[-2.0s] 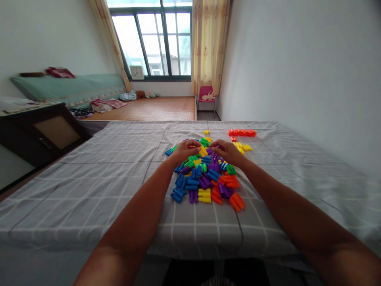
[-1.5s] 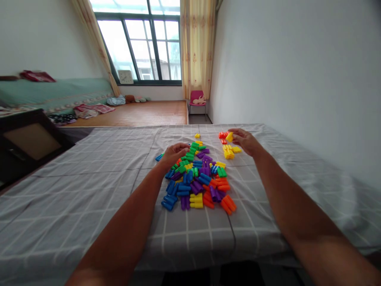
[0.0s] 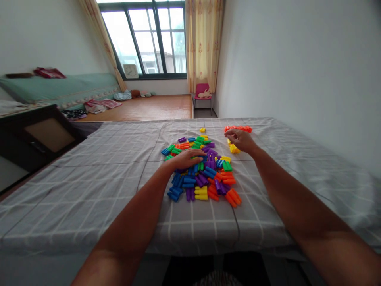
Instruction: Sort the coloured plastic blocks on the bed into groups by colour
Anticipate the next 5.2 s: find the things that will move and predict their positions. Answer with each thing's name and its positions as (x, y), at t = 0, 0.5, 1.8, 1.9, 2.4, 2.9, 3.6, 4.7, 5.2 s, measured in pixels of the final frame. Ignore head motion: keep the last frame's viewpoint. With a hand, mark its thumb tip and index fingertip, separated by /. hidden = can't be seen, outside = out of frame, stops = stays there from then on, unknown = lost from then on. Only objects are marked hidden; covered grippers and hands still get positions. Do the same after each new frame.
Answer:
yellow plastic block: hidden (210, 159) (246, 147) (245, 148) stops
orange plastic block: hidden hidden hidden hidden hidden (185, 146) (186, 144) (202, 143) (237, 125)
left hand: (202, 161)/(206, 156) (192, 154)/(195, 150) (188, 143)/(190, 142) (185, 143)/(188, 141) (184, 157)/(186, 150) (187, 149)/(186, 146) (186, 140)/(186, 138) (200, 144)/(199, 139) (194, 145)/(195, 144)
right hand: (227, 139)/(225, 136) (214, 163)/(209, 159) (243, 147)/(249, 145) (241, 145)/(248, 145) (231, 139)/(233, 140) (211, 148)/(211, 148) (206, 154)/(203, 145) (203, 148)/(204, 145) (233, 128)/(237, 127)

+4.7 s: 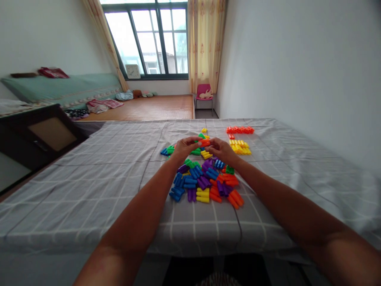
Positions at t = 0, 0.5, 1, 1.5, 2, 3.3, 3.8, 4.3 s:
orange plastic block: (204, 143) (238, 126) (236, 134) stops
heap of mixed coloured blocks: (202, 172) (202, 172) (202, 172) (202, 173) (201, 171) (194, 154) stops
left hand: (202, 144)/(201, 139) (195, 145)/(196, 144) (193, 151)/(197, 150) (210, 169)/(215, 166) (198, 151)/(200, 147) (187, 139)/(192, 142) (191, 150)/(194, 148) (201, 147)/(198, 143)
right hand: (205, 148)/(206, 146) (235, 128)/(239, 128) (231, 133)/(235, 134) (224, 178)/(218, 166) (232, 192)/(216, 173) (205, 143)/(203, 142) (210, 148)/(207, 142) (206, 148)/(205, 142)

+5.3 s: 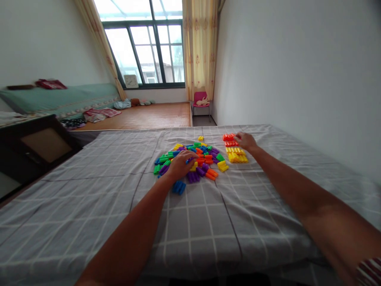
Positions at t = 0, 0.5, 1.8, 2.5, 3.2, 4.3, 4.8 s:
orange plastic block: (208, 157) (204, 155) (248, 143) stops
orange plastic block: (212, 175) (212, 175) (212, 175) (212, 175) (216, 175) (243, 141) (244, 139)
left hand: (197, 161)/(200, 160) (197, 160)/(198, 157) (191, 154)/(193, 151) (194, 167)/(196, 164) (189, 163)/(193, 164) (189, 163)/(192, 163) (192, 162)/(196, 163)
right hand: (232, 140)/(233, 141) (207, 158)/(209, 154) (247, 144)/(249, 142) (214, 150)/(210, 148) (212, 180)/(211, 174) (246, 140)/(248, 142) (245, 136)/(244, 140)

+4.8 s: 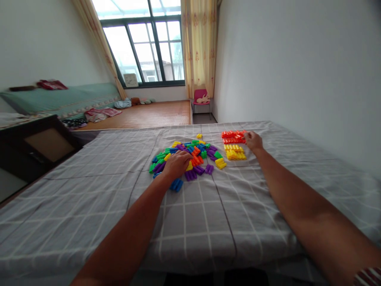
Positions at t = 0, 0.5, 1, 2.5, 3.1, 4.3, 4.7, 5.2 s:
purple plastic block: (212, 149) (212, 149) (212, 149) (219, 142) (265, 153) (262, 145) stops
left hand: (190, 160)/(194, 161) (199, 168)/(197, 169) (209, 171)/(211, 172) (159, 149)/(163, 148) (158, 151)/(160, 150) (159, 152)/(161, 152) stops
right hand: (244, 134)/(243, 138) (227, 140)/(229, 143) (214, 155)/(218, 158) (219, 140)/(220, 136) (270, 143)/(268, 141) (265, 147)/(266, 144) (265, 147)/(264, 144) (263, 150)/(262, 149)

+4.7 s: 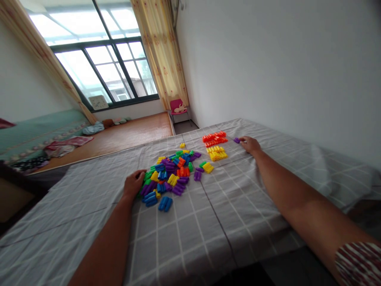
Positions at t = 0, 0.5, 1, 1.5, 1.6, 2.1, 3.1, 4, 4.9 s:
purple plastic block: hidden hidden hidden (169, 165) (172, 164) (189, 155) hidden (238, 136) (238, 138)
right hand: (241, 142)/(240, 140) (240, 145)/(240, 144) (174, 180)/(170, 177) (170, 170)/(166, 165) (171, 171)/(168, 167) (188, 155)/(190, 151) unknown

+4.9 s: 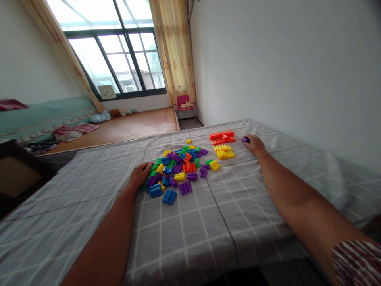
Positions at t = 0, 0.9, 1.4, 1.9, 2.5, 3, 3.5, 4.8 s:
purple plastic block: hidden hidden hidden hidden hidden (173, 158) (259, 130) (250, 145)
right hand: (245, 143)/(243, 138) (206, 154)/(200, 153) (206, 153)/(204, 153) (209, 147)/(210, 148) (183, 162)/(180, 159) (182, 158)/(176, 153) (257, 130)/(259, 130) (196, 181)/(192, 175)

